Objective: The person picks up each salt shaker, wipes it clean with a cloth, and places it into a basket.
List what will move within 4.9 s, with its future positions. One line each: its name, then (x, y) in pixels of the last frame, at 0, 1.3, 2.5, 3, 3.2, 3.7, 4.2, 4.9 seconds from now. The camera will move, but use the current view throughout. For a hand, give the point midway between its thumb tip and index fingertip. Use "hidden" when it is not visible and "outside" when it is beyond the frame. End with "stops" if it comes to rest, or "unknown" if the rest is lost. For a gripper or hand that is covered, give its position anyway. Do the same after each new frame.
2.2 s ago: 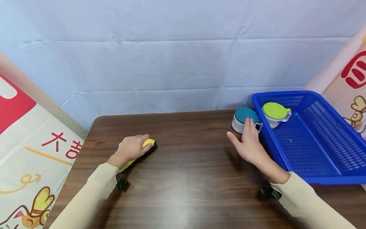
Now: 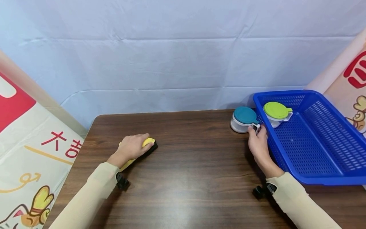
salt shaker with teal lid: (244, 120) (241, 121) (242, 121) (243, 122) (241, 124) (234, 125) (230, 127) (229, 127)
right hand: (260, 123) (253, 130) (253, 130) (256, 132) (257, 132) (254, 133) (252, 133) (251, 134)

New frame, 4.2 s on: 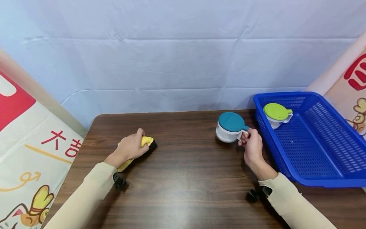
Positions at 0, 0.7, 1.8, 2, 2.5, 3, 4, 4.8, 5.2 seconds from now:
salt shaker with teal lid: (230, 127) (229, 128) (226, 129) (225, 130) (219, 134) (216, 137) (208, 139) (210, 135) (206, 131)
yellow and black cloth: (138, 151) (139, 151) (139, 147) (139, 145) (147, 138) (152, 136) (175, 130) (191, 136) (192, 145)
left hand: (149, 141) (151, 144) (148, 145) (149, 141) (158, 135) (163, 132) (188, 129) (210, 139) (217, 145)
right hand: (251, 134) (250, 135) (249, 135) (249, 136) (244, 138) (241, 140) (233, 141) (231, 141) (228, 139)

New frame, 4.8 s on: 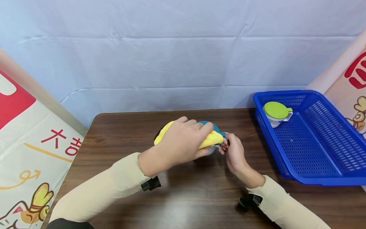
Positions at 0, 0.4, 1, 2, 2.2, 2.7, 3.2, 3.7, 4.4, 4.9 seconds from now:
yellow and black cloth: (190, 135) (192, 144) (190, 150) (190, 149) (188, 150) (184, 151) (181, 149) (178, 148) (171, 143) (169, 140)
left hand: (210, 139) (217, 145) (217, 145) (214, 144) (212, 145) (208, 146) (204, 146) (201, 143) (191, 139) (187, 134)

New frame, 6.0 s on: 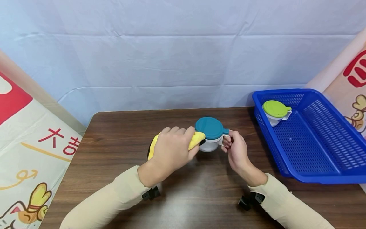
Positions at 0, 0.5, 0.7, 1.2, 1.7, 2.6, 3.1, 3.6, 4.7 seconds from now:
yellow and black cloth: (176, 142) (188, 149) (192, 151) (194, 151) (195, 151) (188, 151) (184, 149) (180, 147) (174, 137)
left hand: (196, 139) (212, 144) (217, 145) (219, 144) (218, 144) (211, 145) (206, 144) (201, 142) (186, 131)

